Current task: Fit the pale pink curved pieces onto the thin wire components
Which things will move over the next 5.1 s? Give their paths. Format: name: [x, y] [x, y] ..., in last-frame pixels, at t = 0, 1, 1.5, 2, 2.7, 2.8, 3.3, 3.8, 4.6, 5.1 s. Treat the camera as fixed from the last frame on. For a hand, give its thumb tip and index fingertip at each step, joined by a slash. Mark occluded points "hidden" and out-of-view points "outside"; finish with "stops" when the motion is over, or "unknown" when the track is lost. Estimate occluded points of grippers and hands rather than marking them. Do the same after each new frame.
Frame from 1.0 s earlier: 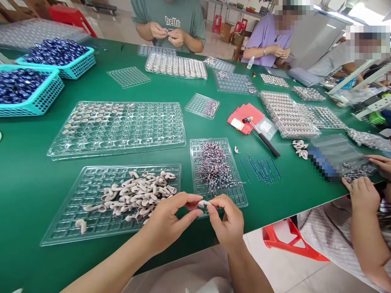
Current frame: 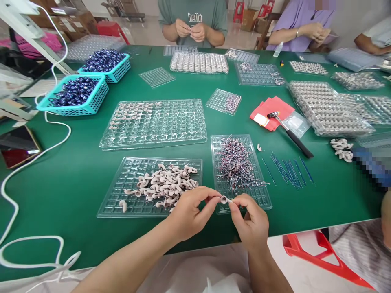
pale pink curved piece: [224, 199] [186, 184] hidden hidden hidden hidden hidden hidden hidden hidden
pale pink curved piece: hidden hidden hidden hidden [189, 159] [205, 178] [218, 194] [214, 195] [208, 206] [202, 199]
thin wire component: hidden hidden hidden hidden hidden hidden hidden [240, 198] [217, 217] [220, 209]
left hand: [218, 198]/[222, 201] [181, 186]/[185, 183] [125, 163]/[126, 160] [140, 117]/[135, 116] [183, 154]/[183, 145] [202, 177]/[207, 170] [219, 198]/[221, 197] [216, 198]/[224, 201] [224, 215]/[218, 226] [220, 212]/[215, 215]
right hand: [232, 203]/[232, 209] [227, 211]/[228, 199] unknown

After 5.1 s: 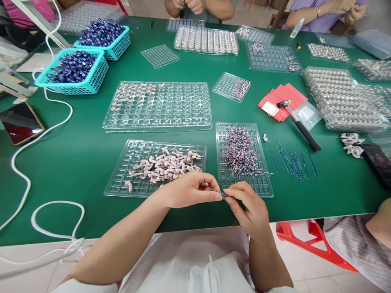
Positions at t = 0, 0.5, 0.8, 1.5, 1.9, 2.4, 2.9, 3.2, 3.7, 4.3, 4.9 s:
pale pink curved piece: [206, 185] [206, 181] [206, 181] [207, 182] [207, 181] [208, 181] [210, 183] [213, 181] [221, 183] stops
thin wire component: [224, 195] [223, 192] [224, 189] [228, 187] [227, 187] [231, 191] [233, 192] [239, 191] [234, 188] stops
left hand: [224, 197]/[218, 200] [225, 186]/[217, 196] [225, 185]/[219, 194] [224, 184]/[223, 192] [225, 185]/[221, 192] [227, 186]/[220, 192] [229, 188]/[221, 193] [221, 187]/[227, 181] [224, 185]/[230, 181] [224, 186]/[229, 181] [222, 184]/[228, 177]
right hand: [230, 199]/[224, 193] [230, 198]/[224, 191] [228, 194]/[226, 192] [231, 192]/[230, 191] [230, 192]/[228, 190] [237, 193]/[237, 193] [240, 194]/[239, 195] [244, 192]/[243, 194] [242, 193]/[242, 193] stops

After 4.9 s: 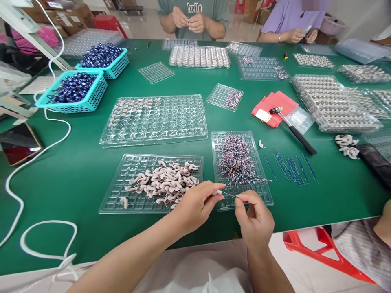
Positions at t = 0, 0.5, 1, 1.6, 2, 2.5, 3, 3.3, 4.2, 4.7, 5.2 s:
thin wire component: [232, 195] [237, 196] [257, 192] [247, 196] [231, 196] [231, 197] [231, 196] [232, 196] [228, 197] stops
left hand: [220, 195]/[225, 187] [218, 193]/[224, 188] [217, 200]/[222, 194] [221, 198]/[227, 193] [223, 197]/[227, 190] stops
right hand: [238, 201]/[237, 202] [248, 202]/[248, 200] [267, 198]/[264, 198] [258, 203]/[256, 202] [238, 202]/[237, 201] [238, 202]/[236, 203] [238, 201]/[237, 202] [239, 202]/[238, 203] [232, 201]/[231, 202] [231, 200]/[230, 202] [229, 200]/[226, 199]

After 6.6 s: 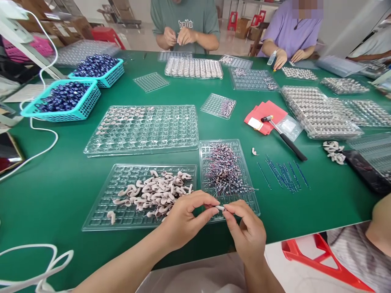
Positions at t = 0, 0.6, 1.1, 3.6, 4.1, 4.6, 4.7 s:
pale pink curved piece: [220, 208] [220, 209] [220, 211] [135, 172] stops
pale pink curved piece: hidden hidden hidden hidden hidden [156, 127] [176, 149]
left hand: [216, 208]/[221, 209] [215, 210]/[221, 212] [214, 211]/[220, 212] [118, 140]/[118, 139] [120, 119]/[114, 115] [150, 127]/[147, 128] [172, 149]/[171, 140]

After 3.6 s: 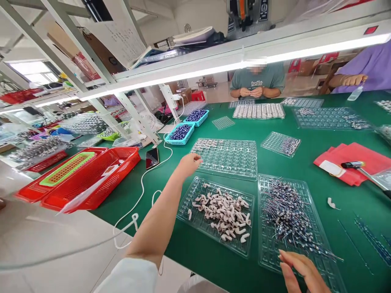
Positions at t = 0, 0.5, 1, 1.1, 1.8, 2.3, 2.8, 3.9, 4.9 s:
pale pink curved piece: hidden hidden [229, 157] [244, 177] [274, 233] [266, 229] [267, 230] [260, 235] [264, 236]
thin wire component: hidden hidden hidden hidden hidden [291, 247] [296, 250] [280, 252] [287, 254]
left hand: [204, 161]/[202, 161] [204, 147]/[201, 145] [226, 157]/[223, 157] [242, 176]/[241, 169] [277, 233]/[274, 231] [275, 228]/[273, 231] [271, 228]/[275, 229] [280, 248]/[273, 255] [282, 249]/[276, 256]

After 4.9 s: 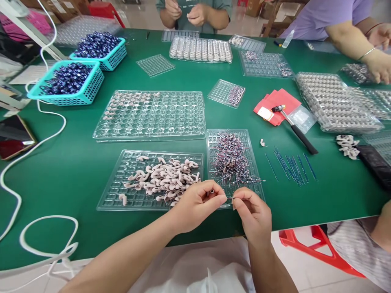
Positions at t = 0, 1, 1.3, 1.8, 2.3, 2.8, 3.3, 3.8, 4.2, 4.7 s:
pale pink curved piece: [211, 192] [211, 190] [216, 186] [221, 192] [222, 193] [222, 192] [223, 192] [225, 192] [227, 196] [228, 197]
left hand: [227, 197]/[222, 204] [220, 191]/[221, 197] [217, 187]/[227, 186] [220, 193]/[230, 190] [221, 193]/[232, 189] [221, 194]/[232, 186] [222, 194]/[225, 193] [223, 194]/[227, 191] [223, 197]/[230, 195] [224, 198]/[231, 196]
right hand: [236, 199]/[235, 203] [241, 197]/[241, 199] [242, 197]/[242, 197] [240, 196]/[238, 197] [239, 195]/[237, 197] [237, 197]/[236, 198] [233, 198]/[231, 196] [233, 200]/[232, 189] [234, 201]/[231, 198] [233, 203]/[231, 198]

